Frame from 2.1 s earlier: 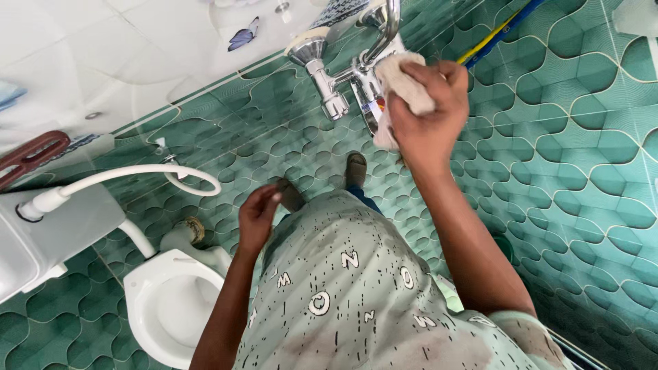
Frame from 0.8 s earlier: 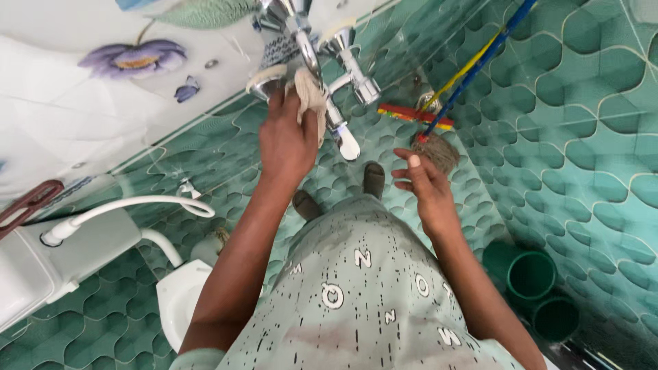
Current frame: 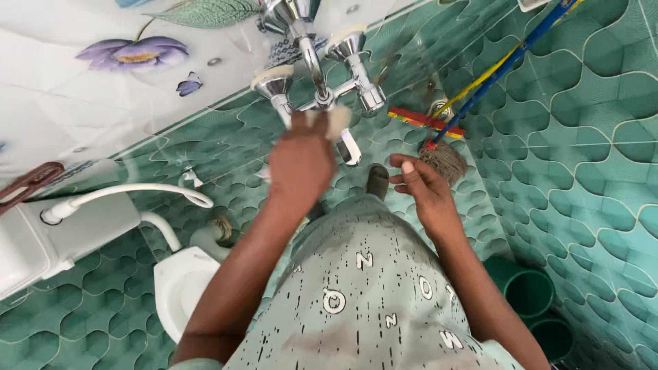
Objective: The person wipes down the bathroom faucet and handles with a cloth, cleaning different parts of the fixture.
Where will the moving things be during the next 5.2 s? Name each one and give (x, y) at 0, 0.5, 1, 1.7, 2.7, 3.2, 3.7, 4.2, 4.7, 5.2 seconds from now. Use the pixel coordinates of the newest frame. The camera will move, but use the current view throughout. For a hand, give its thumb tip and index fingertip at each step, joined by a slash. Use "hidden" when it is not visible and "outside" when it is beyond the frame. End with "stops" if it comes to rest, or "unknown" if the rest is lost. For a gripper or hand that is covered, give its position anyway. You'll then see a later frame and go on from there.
beige cleaning cloth: (335, 121) (347, 152) (316, 122) (324, 118) (319, 61) (317, 80) (343, 114) (323, 109) (324, 120) (322, 107)
left hand: (325, 134)/(320, 105) (349, 174)/(348, 138) (320, 191)/(326, 166) (324, 186)/(322, 162) (320, 186)/(318, 165) (321, 186)/(320, 165) (321, 187)/(319, 165) (322, 187)/(320, 166) (319, 180)/(311, 153) (320, 161)/(310, 124)
right hand: (407, 164)/(393, 157) (349, 181)/(350, 139) (326, 140)/(316, 115) (326, 130)/(325, 103) (327, 89)/(324, 55) (321, 89)/(317, 60) (348, 124)/(340, 100) (339, 134)/(317, 108) (338, 144)/(319, 118) (333, 138)/(320, 109)

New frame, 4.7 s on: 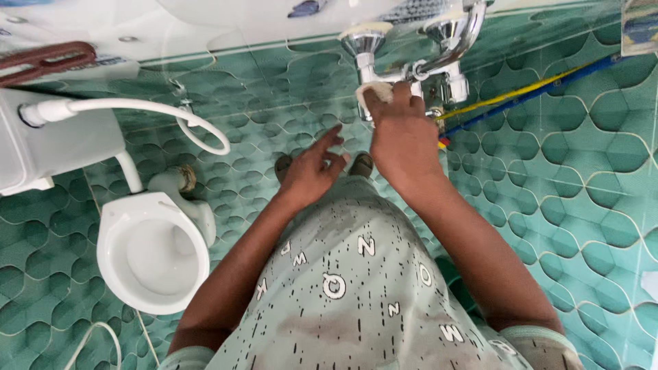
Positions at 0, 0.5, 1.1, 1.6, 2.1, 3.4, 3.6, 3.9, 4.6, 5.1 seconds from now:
beige cleaning cloth: (372, 95) (372, 78) (367, 72) (370, 116) (348, 142) (366, 124) (371, 121) (384, 117) (379, 116) (369, 113)
left hand: (345, 160)/(337, 128) (353, 139)/(349, 95) (350, 131)/(352, 90) (354, 140)/(348, 114) (343, 132)/(342, 106) (359, 129)/(360, 96) (366, 138)/(373, 104) (367, 136)/(383, 100) (368, 135)/(379, 110) (355, 141)/(375, 110)
right hand: (382, 125)/(366, 92) (376, 117)/(369, 81) (371, 112)/(366, 74) (373, 146)/(366, 105) (380, 183)/(382, 148) (395, 188)/(390, 170) (397, 186)/(392, 168) (400, 183)/(394, 165) (403, 177)/(397, 158) (404, 177)/(397, 159)

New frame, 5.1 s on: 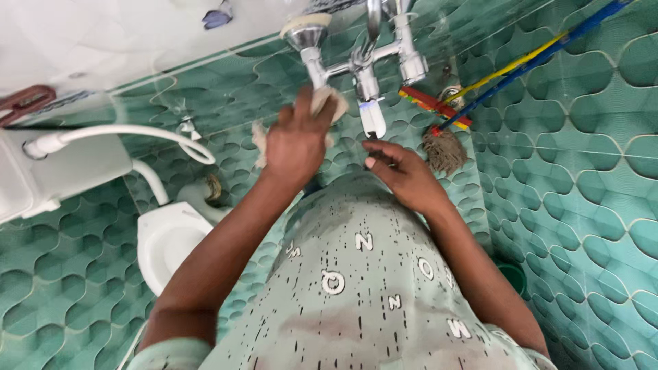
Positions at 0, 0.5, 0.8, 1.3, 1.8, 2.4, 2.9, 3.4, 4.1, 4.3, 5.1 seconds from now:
beige cleaning cloth: (329, 103) (318, 148) (324, 156) (334, 151) (344, 150) (330, 153) (338, 148) (340, 139) (416, 43) (368, 2) outside
left hand: (318, 132)/(334, 99) (306, 122)/(303, 109) (310, 121)/(314, 121) (323, 121)/(333, 128) (334, 120)/(345, 118) (323, 117)/(326, 109) (331, 110)/(332, 112) (333, 108)/(330, 110) (360, 118)/(358, 87) (354, 114)/(344, 76) (351, 120)/(344, 82)
right hand: (369, 166)/(364, 148) (369, 164)/(365, 146) (366, 163)/(362, 145) (364, 165)/(361, 147) (363, 153)/(364, 131) (333, 131)/(333, 115) (346, 118)/(342, 109) (348, 122)/(346, 108) (417, 38)/outside (368, 20)/outside outside

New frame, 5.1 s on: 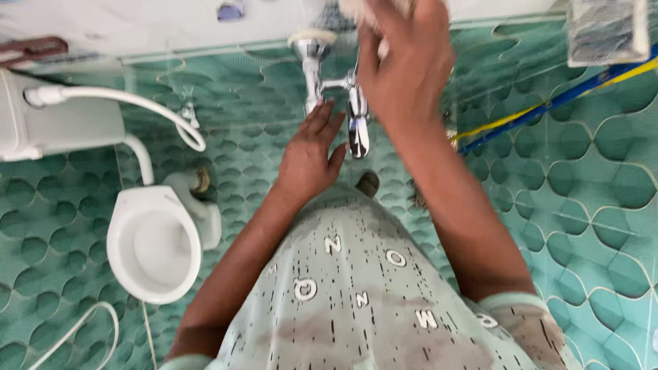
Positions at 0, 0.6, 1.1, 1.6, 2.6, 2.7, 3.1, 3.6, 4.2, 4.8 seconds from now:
beige cleaning cloth: (368, 14) (364, 74) (363, 98) (371, 128) (360, 107) (365, 107) (348, 103) (363, 108) (358, 139) (361, 157)
left hand: (342, 144)/(340, 109) (337, 147)/(336, 115) (339, 153)/(340, 122) (336, 154)/(338, 125) (335, 153)/(336, 124) (335, 153)/(336, 123) (335, 153)/(337, 122) (334, 153)/(339, 123) (333, 151)/(339, 125) (360, 150)/(358, 117)
right hand: (371, 44)/(367, 8) (362, 99)/(346, 69) (359, 103)/(356, 84) (373, 107)/(366, 94) (368, 115)/(359, 101) (369, 109)/(359, 96) (363, 122)/(345, 110) (375, 121)/(355, 109) (359, 151)/(362, 131) (404, 176)/(390, 150)

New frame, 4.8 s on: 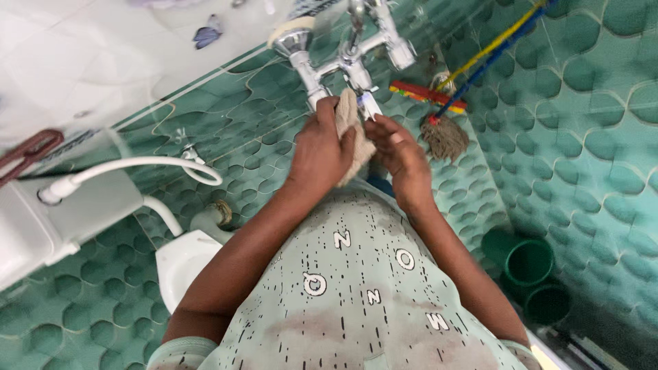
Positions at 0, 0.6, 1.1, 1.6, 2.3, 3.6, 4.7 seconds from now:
beige cleaning cloth: (353, 134) (319, 131) (331, 129) (354, 137) (349, 96) (311, 108) (298, 120)
left hand: (350, 128)/(339, 96) (330, 120)/(330, 114) (319, 117)/(321, 108) (344, 116)/(334, 98) (331, 85)/(329, 60) (298, 69)/(313, 49) (291, 78)/(314, 56)
right hand: (399, 139)/(380, 120) (418, 158)/(400, 149) (392, 148)/(375, 145) (369, 146)/(362, 116) (352, 90)/(345, 58) (311, 93)/(323, 84) (310, 99)/(318, 89)

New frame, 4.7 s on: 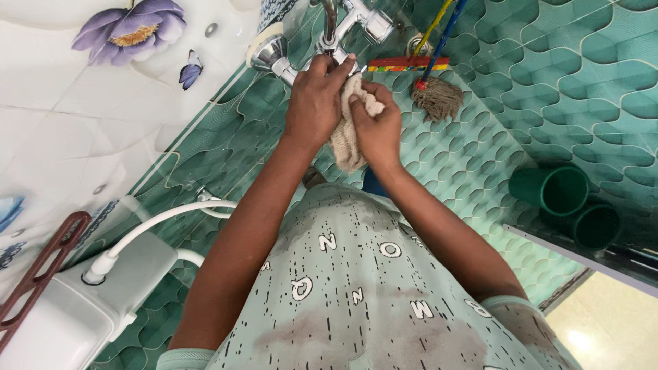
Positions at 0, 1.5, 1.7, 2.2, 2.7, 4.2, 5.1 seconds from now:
beige cleaning cloth: (352, 121) (351, 125) (352, 123) (360, 113) (353, 118) (456, 22) (370, 15)
left hand: (336, 85)/(352, 57) (337, 90)/(352, 64) (337, 89)/(351, 65) (335, 88)/(351, 62) (335, 85)/(350, 60) (359, 65)/(332, 32) (348, 40)/(308, 2)
right hand: (357, 97)/(361, 85) (356, 97)/(361, 75) (358, 93)/(359, 79) (365, 86)/(368, 72) (356, 99)/(364, 92) (379, 36)/(365, 22) (385, 23)/outside

